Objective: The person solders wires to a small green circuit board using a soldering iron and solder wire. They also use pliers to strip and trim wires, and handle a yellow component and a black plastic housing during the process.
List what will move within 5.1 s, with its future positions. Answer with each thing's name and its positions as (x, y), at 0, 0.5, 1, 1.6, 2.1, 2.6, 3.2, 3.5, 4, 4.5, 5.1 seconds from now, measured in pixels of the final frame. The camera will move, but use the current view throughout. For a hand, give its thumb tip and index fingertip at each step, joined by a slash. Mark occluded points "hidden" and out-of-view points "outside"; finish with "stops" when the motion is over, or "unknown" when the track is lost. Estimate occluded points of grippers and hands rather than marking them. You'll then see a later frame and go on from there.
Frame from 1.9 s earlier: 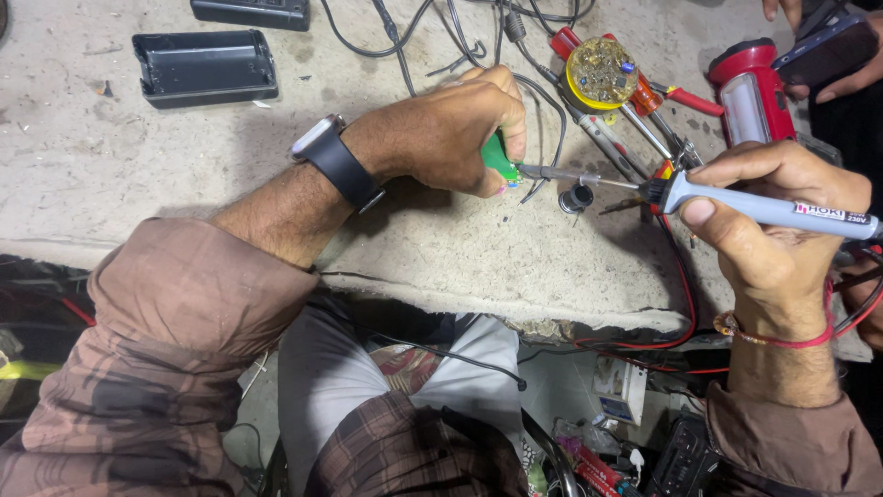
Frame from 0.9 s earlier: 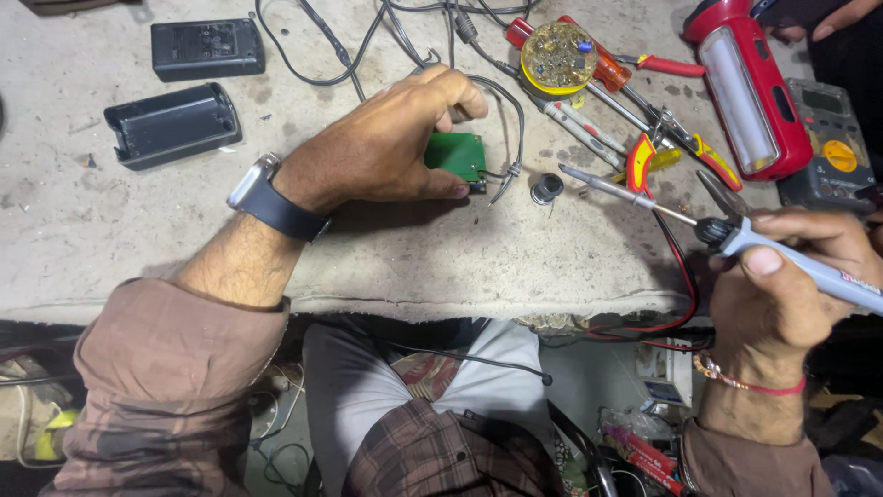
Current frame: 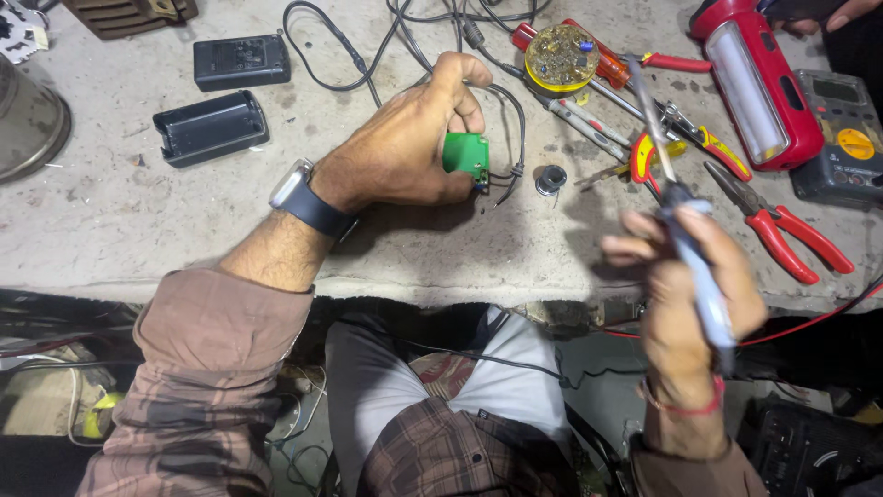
blue-grey soldering iron: (683, 221) (498, 98) (510, 94) (699, 227) (674, 271) (644, 252) (640, 245) (646, 239) (643, 220) (704, 235) (672, 243)
flat green cover board: (465, 153) (442, 146) (430, 159) (425, 164) (456, 178) (468, 185) (465, 190) (466, 194) (469, 194) (475, 186) (486, 191)
circuit board with yellow components: (479, 181) (455, 170) (439, 186) (409, 199) (455, 219) (472, 220) (471, 223) (471, 227) (473, 222) (477, 221) (490, 224)
black knotted power cable: (521, 117) (485, 87) (447, 55) (491, 78) stops
left hand: (465, 180)/(481, 67) (455, 172)/outside (415, 121)/(412, 6) (437, 224)/(389, 93) (452, 237)/(457, 169) (464, 237)/(466, 191) (455, 235)/(458, 192) (455, 240)/(458, 195) (454, 234)/(461, 193) (467, 227)/(478, 104) (482, 240)/(482, 192)
right hand: (668, 268)/(690, 219) (456, 187)/(485, 92) (474, 173)/(502, 93) (710, 276)/(728, 239) (685, 291)/(705, 269) (646, 265)/(668, 245) (643, 259)/(659, 238) (657, 252)/(670, 232) (660, 236)/(669, 216) (732, 263)/(746, 243) (683, 252)/(693, 231)

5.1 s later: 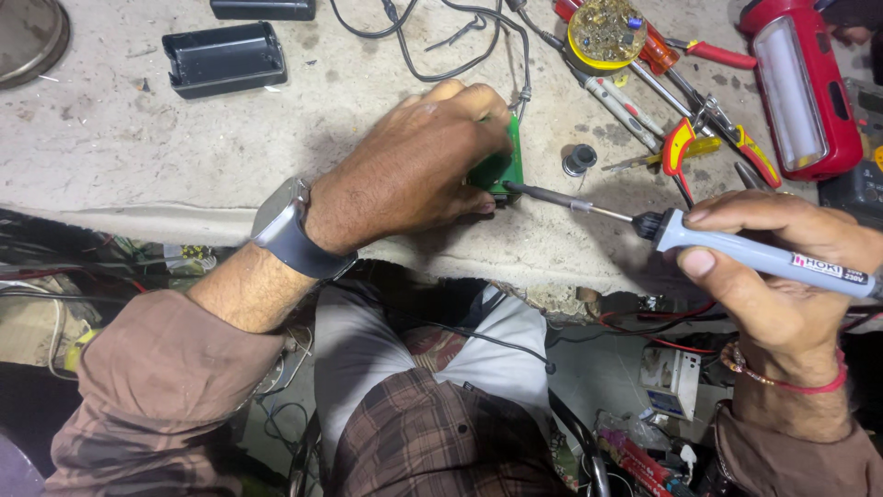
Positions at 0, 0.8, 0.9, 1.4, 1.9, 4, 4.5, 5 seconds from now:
blue-grey soldering iron: (686, 236) (665, 220) (664, 221) (676, 228) (695, 229) hidden (848, 454) (850, 388)
flat green cover board: (501, 160) (493, 161) (495, 161) (508, 164) (506, 160) (522, 134) (481, 141) (444, 147)
circuit board with yellow components: (501, 196) (490, 196) hidden hidden hidden (529, 158) (488, 165) (451, 171)
left hand: (490, 211)/(497, 161) (479, 213)/(484, 166) (478, 212)/(483, 167) (486, 213)/(485, 190) (491, 222)/(490, 197) (498, 178)/(461, 59) unknown
right hand: (695, 246)/(709, 226) (672, 241)/(677, 210) (674, 245)/(677, 217) (675, 248)/(682, 215) (711, 244)/(720, 221) unknown

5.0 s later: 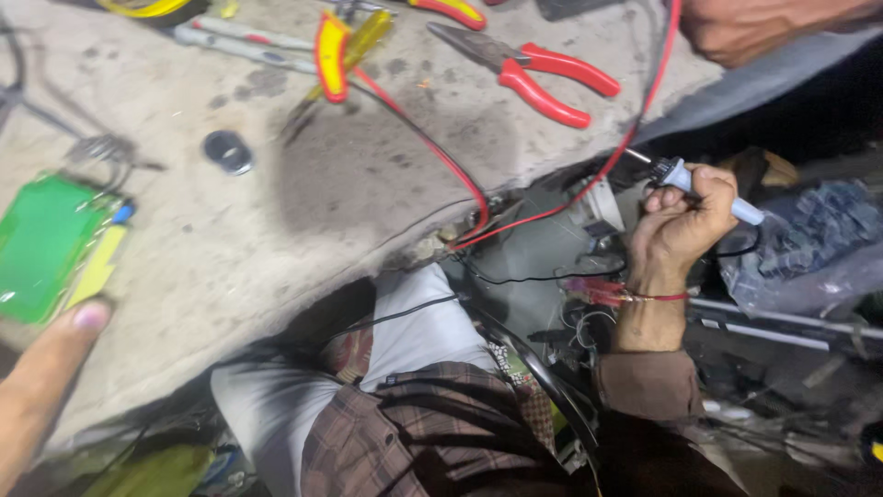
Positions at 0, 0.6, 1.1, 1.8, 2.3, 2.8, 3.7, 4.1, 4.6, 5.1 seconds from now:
blue-grey soldering iron: (683, 177) hidden hidden hidden hidden hidden hidden hidden hidden (624, 189)
flat green cover board: (44, 246) outside outside outside outside outside outside outside outside outside
circuit board with yellow components: (94, 262) outside outside outside outside outside outside outside outside (28, 316)
left hand: (130, 312)/outside (4, 322)/outside outside outside outside outside outside outside outside unknown
right hand: (713, 176)/(702, 178) (266, 281)/(258, 243) outside outside outside outside outside outside (466, 322)/(474, 306) (663, 213)/(638, 186)

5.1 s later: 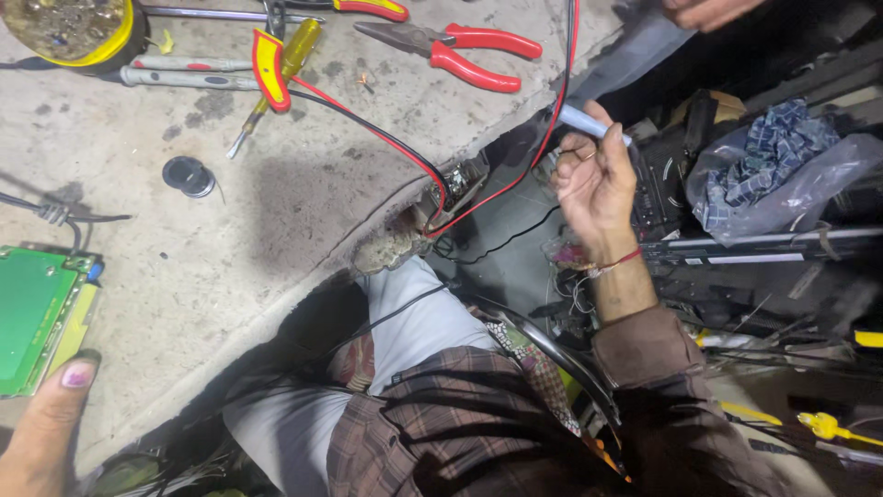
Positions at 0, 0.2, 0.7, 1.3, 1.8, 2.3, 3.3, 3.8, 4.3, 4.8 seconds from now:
blue-grey soldering iron: (579, 121) (644, 131) (523, 148) (202, 45) outside (109, 169) (54, 224) (591, 146) (662, 153) hidden
flat green cover board: (9, 317) (20, 315) (19, 289) outside outside outside outside outside outside outside
circuit board with yellow components: (71, 323) (82, 319) (83, 295) (6, 318) outside outside outside outside outside outside
right hand: (618, 134)/(591, 116) (680, 123)/(663, 132) (564, 189)/(546, 144) (229, 98)/(213, 6) outside (96, 133)/(139, 152) (50, 211)/(69, 184) (621, 143)/(593, 148) (696, 148)/(681, 155) (461, 184)/(483, 165)

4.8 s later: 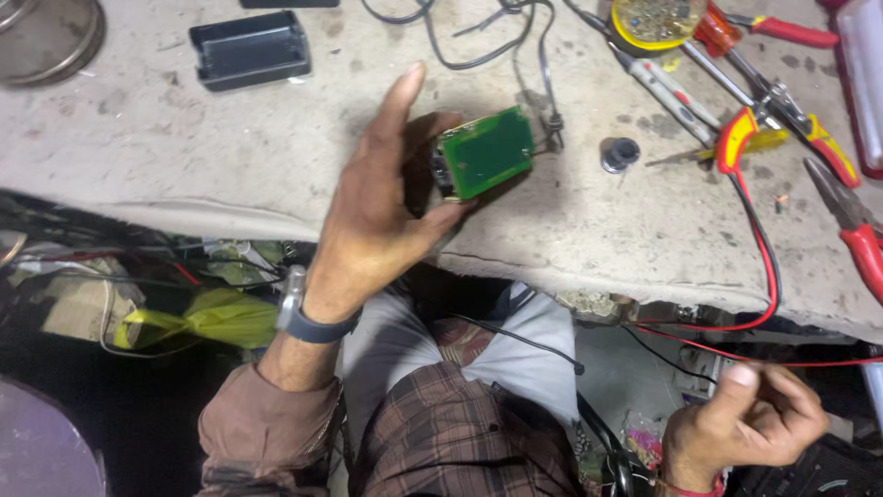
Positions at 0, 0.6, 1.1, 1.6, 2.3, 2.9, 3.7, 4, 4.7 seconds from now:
flat green cover board: (487, 152) (490, 153) (494, 148) (480, 128) (480, 125) (491, 117) (490, 124) (494, 119) (450, 53)
circuit board with yellow components: (450, 171) (412, 161) (405, 151) (437, 161) (483, 153) (491, 154) (498, 157) (502, 151) (497, 127)
left hand: (468, 205)/(406, 77) (449, 203)/(331, 57) (444, 198)/(316, 30) (436, 188)/(407, 94) (465, 144)/(452, 27) (483, 122)/outside (501, 139)/(507, 11) (505, 140)/(521, 33) (457, 57)/outside
right hand: (746, 360)/(776, 363) (453, 194)/(432, 121) (460, 180)/(428, 108) (481, 177)/(440, 61) (540, 141)/(519, 52) (548, 155)/(531, 48) (548, 131)/(532, 76) (552, 130)/(540, 72) (564, 106)/(540, 68)

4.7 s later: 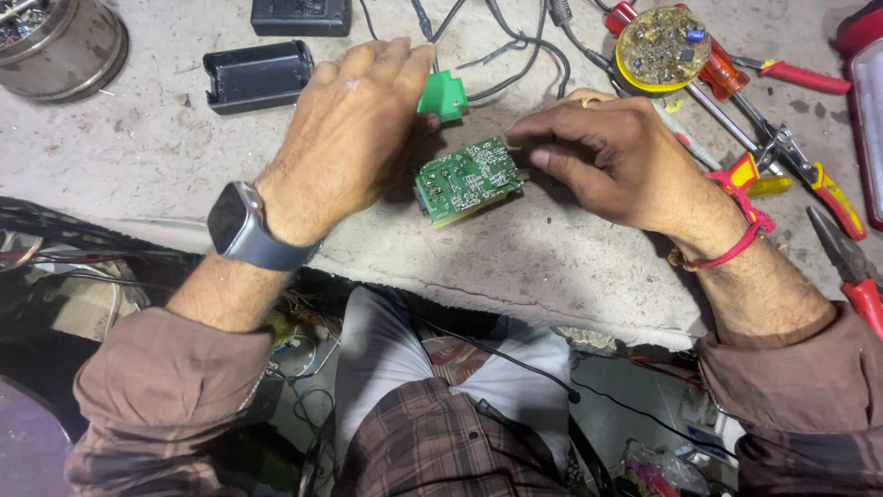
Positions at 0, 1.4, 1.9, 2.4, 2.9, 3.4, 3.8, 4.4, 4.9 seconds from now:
flat green cover board: (440, 95) (411, 107) stops
circuit board with yellow components: (469, 181) (488, 185) (502, 186) (520, 175) (524, 186) (494, 187) (479, 191) (477, 192) (470, 191)
black knotted power cable: (563, 69) (528, 93) (553, 100) (557, 94) (562, 99) (573, 99) (574, 91) (569, 84) (567, 86)
left hand: (432, 115)/(425, 30) (445, 162)/(482, 159) (527, 205)/(485, 163) (513, 171)/(515, 132) (521, 167)/(505, 163) (485, 228)/(486, 150) (465, 227)/(466, 158) (461, 224)/(460, 166) (459, 222)/(455, 166)
right hand: (535, 165)/(512, 128) (581, 159)/(587, 132) (579, 142)/(580, 141) (580, 134)/(574, 136) (577, 150)/(573, 145) (550, 172)/(550, 159) (534, 178)/(544, 175) (506, 170)/(517, 166) (504, 189)/(490, 170)

